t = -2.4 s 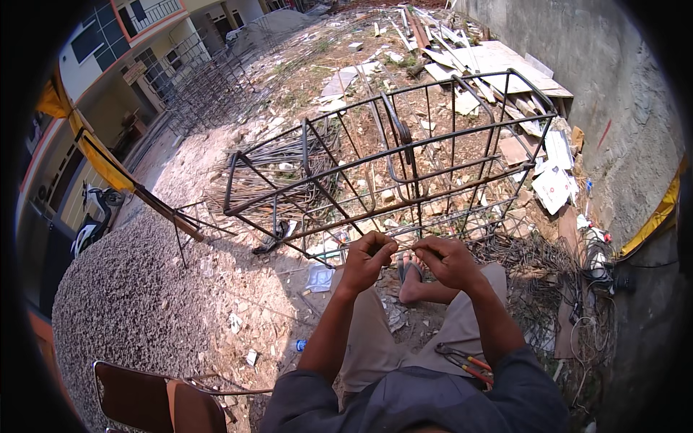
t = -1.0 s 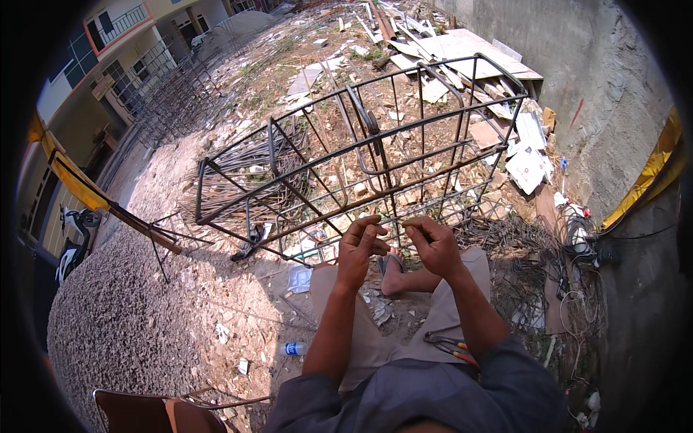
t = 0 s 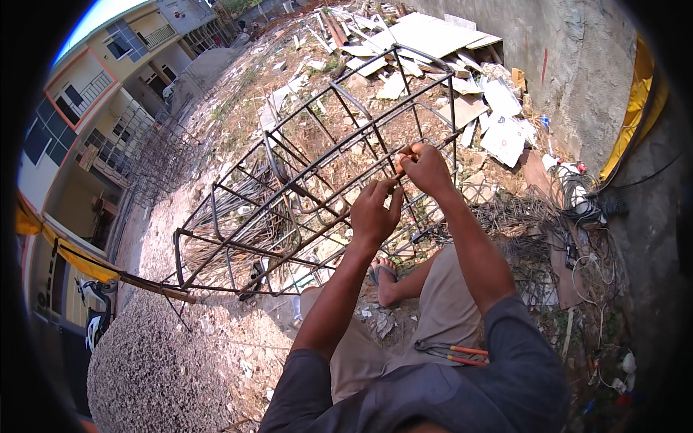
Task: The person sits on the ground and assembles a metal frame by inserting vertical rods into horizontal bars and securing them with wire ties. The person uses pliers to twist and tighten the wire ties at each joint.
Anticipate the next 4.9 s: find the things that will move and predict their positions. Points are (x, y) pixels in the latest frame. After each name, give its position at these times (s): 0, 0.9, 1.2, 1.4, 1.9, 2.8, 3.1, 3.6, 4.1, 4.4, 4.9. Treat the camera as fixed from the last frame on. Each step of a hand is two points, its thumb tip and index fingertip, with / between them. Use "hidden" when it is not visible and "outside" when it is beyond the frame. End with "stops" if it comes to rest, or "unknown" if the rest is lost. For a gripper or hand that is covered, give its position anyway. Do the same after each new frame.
thin tie wire: (398, 175) (397, 163) (398, 171) (399, 175) (398, 164) (389, 154) stops
left hand: (391, 185)/(383, 177) (378, 154)/(384, 150) (367, 170)/(371, 168) (375, 179)/(376, 175) (398, 169)/(392, 167) (390, 160)/(380, 156) (389, 157)/(382, 156) (388, 156)/(381, 149) (390, 157)/(376, 142) (389, 158)/(376, 144) (377, 148)/(370, 142)
right hand: (399, 158)/(401, 159) (408, 160)/(404, 159) (408, 159)/(407, 158) (400, 160)/(400, 161) (397, 165)/(396, 162) (391, 150)/(394, 160) (393, 148)/(398, 160) (396, 163)/(393, 147) stops

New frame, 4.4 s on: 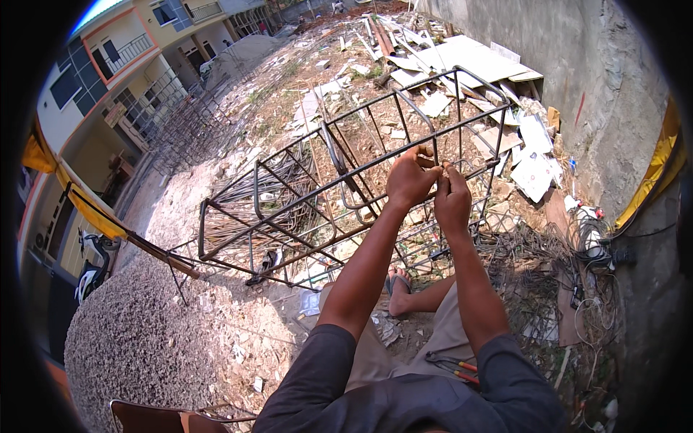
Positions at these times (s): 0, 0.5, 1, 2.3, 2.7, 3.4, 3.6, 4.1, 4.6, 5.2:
orange-handled pliers: (455, 366) (455, 366) (455, 366) (455, 366) (455, 366) (455, 366) (455, 366) (455, 366) (450, 363) (474, 351)
left hand: (438, 172)/(427, 157) (427, 161)/(420, 153) (419, 157)/(410, 160) (435, 165)/(432, 163) (437, 167)/(431, 162) (437, 168)/(430, 162) (436, 168)/(431, 161) (436, 168)/(431, 161) (440, 169)/(434, 164) (436, 168)/(430, 160)
right hand: (445, 177)/(446, 165) (445, 177)/(442, 165) (437, 172)/(440, 166) (442, 170)/(443, 173) (444, 169)/(441, 172) (441, 178)/(445, 182) (441, 174)/(439, 183) (459, 275)/(471, 269) (455, 378)/(460, 360) (470, 361)/(462, 354)

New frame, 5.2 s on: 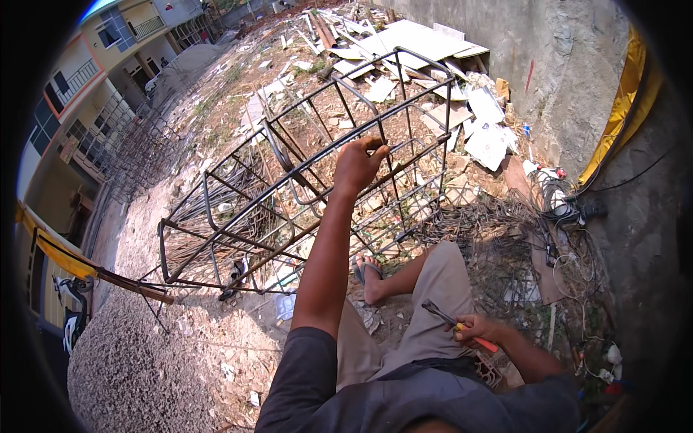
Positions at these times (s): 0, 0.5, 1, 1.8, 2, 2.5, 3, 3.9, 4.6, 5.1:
orange-handled pliers: (457, 325) (441, 194) (421, 177) (414, 195) (424, 182) (433, 151) (410, 195) (417, 193) (406, 202) (411, 202)
thin tie wire: (395, 146) (394, 146) (393, 149) (394, 148) (399, 147) (399, 141) (397, 149) (395, 150) (398, 146) (383, 155)
left hand: (386, 149)/(378, 142) (385, 150)/(380, 143) (384, 149)/(379, 143) (386, 150)/(382, 145) (390, 148)/(383, 146) (391, 147)/(386, 140) (385, 153)/(386, 147) (394, 144)/(386, 148) (396, 146)/(386, 145) (374, 161)/(370, 148)
right hand: (456, 335)/(446, 330) (436, 210)/(439, 190) (431, 193)/(426, 162) (422, 219)/(425, 198) (447, 200)/(448, 174) (457, 156)/(450, 137) (426, 202)/(413, 210) (427, 225)/(433, 201) (417, 215)/(399, 223) (425, 215)/(399, 220)

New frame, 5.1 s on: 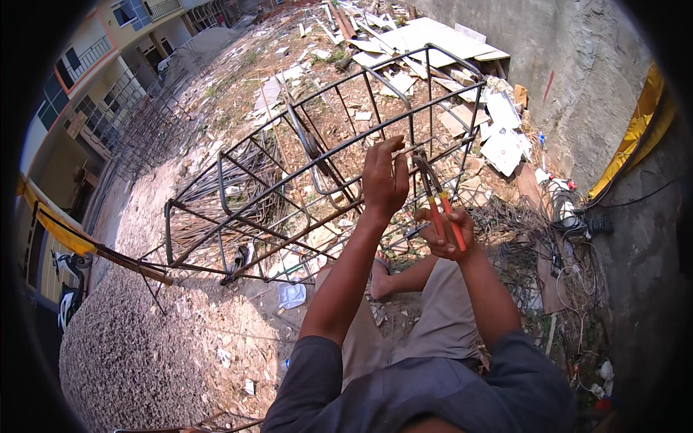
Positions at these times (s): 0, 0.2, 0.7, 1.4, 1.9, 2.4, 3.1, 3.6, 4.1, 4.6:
orange-handled pliers: (436, 198) (429, 198) (439, 218) (434, 357) (427, 352) stops
thin tie wire: (412, 148) (413, 176) (418, 204) (354, 280) (323, 286) (320, 268) (301, 280) (289, 290) (252, 301) (153, 185)
long rebar rod with bent end: (257, 337) (257, 337) (257, 337) (257, 337) (257, 337) (257, 337) (275, 338) (230, 321) (181, 367) (187, 306)
left hand: (401, 154)/(399, 140) (405, 174)/(406, 168) (415, 200)/(422, 199) (338, 247)/(334, 235) (308, 273)/(308, 267) (305, 326)/(303, 327) (325, 342)/(324, 346) (268, 321)/(276, 316) (275, 332)/(275, 321) (293, 371)/(296, 371)
right hand: (448, 213)/(421, 215) (431, 208)/(419, 210) (446, 218)/(426, 219) (438, 363)/(434, 346) (334, 296)/(328, 286) (329, 268)/(325, 265) (310, 283)/(306, 278) (299, 302)/(297, 295) (268, 315)/(266, 307) (160, 214)/(166, 216)

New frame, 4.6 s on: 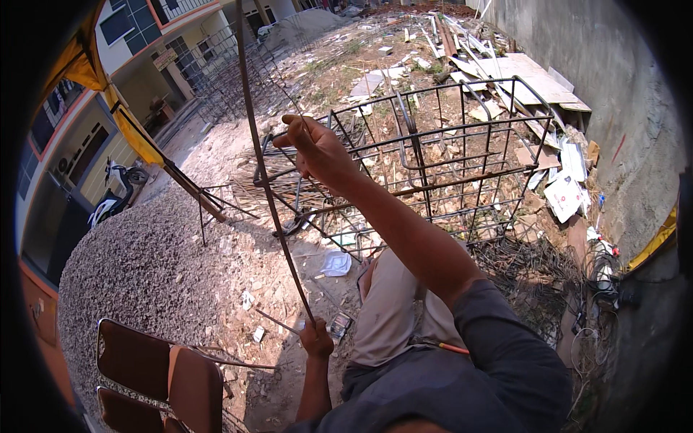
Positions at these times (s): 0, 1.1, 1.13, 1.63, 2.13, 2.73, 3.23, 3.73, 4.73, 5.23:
thin tie wire: (290, 103) (308, 265) (307, 267) (327, 247) hidden hidden hidden hidden hidden hidden
long rebar rod with bent end: (271, 206) (332, 264) (330, 267) (320, 278) (360, 358) (455, 355) (464, 217) (434, 143) (411, 115) (408, 119)
left hand: (318, 319)/(320, 321) (171, 394)/(171, 400) (170, 393)/(170, 400) (192, 406)/(181, 410) outside outside (448, 304)/(456, 286) (440, 205)/(445, 187) (419, 184)/(411, 181) (417, 177)/(406, 166)
right hand: (294, 121)/(285, 132) (298, 299)/(298, 290) (298, 301)/(297, 292) (342, 241)/(334, 234) (397, 198)/(387, 197) (412, 146)/(401, 163) (440, 197)/(435, 206) (444, 198)/(439, 198) (433, 164)/(438, 171) (432, 160)/(431, 165)

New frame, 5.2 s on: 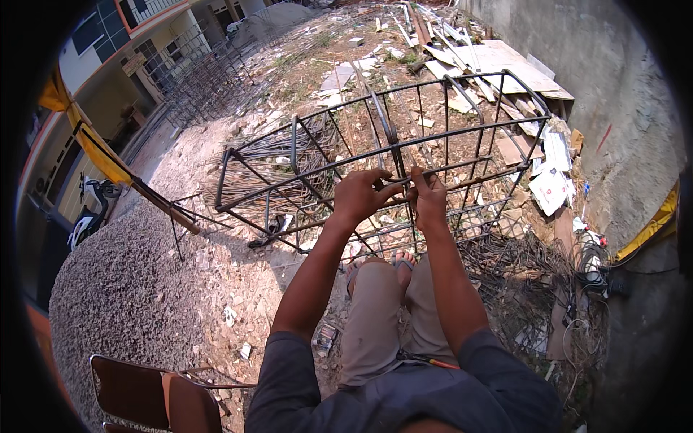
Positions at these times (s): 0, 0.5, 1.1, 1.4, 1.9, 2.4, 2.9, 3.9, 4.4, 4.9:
right hand: (415, 168)/(414, 173) (420, 167)/(415, 175) (416, 168)/(405, 175) (418, 166)/(405, 168) (421, 167)/(407, 164) (419, 171)/(406, 167) (411, 176)/(399, 181) (414, 178)/(404, 192) stops

